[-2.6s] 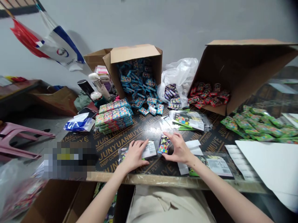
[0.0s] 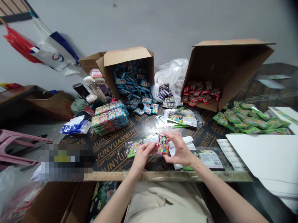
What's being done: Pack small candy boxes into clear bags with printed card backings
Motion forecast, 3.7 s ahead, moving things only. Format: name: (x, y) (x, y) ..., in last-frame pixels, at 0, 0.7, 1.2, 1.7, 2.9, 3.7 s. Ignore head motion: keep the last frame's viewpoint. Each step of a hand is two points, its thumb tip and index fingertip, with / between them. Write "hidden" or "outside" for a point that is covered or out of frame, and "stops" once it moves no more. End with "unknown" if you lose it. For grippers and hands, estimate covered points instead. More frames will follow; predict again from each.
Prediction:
clear bag with printed card backing: (141, 147) (147, 141) (146, 144) (147, 147) (148, 143) (156, 138)
red candy box: (163, 144) (164, 135) hidden hidden hidden hidden
green candy box: hidden hidden (223, 116) (179, 126) hidden hidden
left hand: (154, 144)/(156, 142) (151, 150)/(148, 131) (152, 150)/(152, 137) (172, 135)/(174, 134) (153, 151)/(149, 130) (156, 140)/(162, 129)
right hand: (167, 151)/(164, 131) (164, 146)/(166, 125) (220, 121)/(222, 112) (189, 130)/(188, 121) (166, 146)/(165, 131) unknown

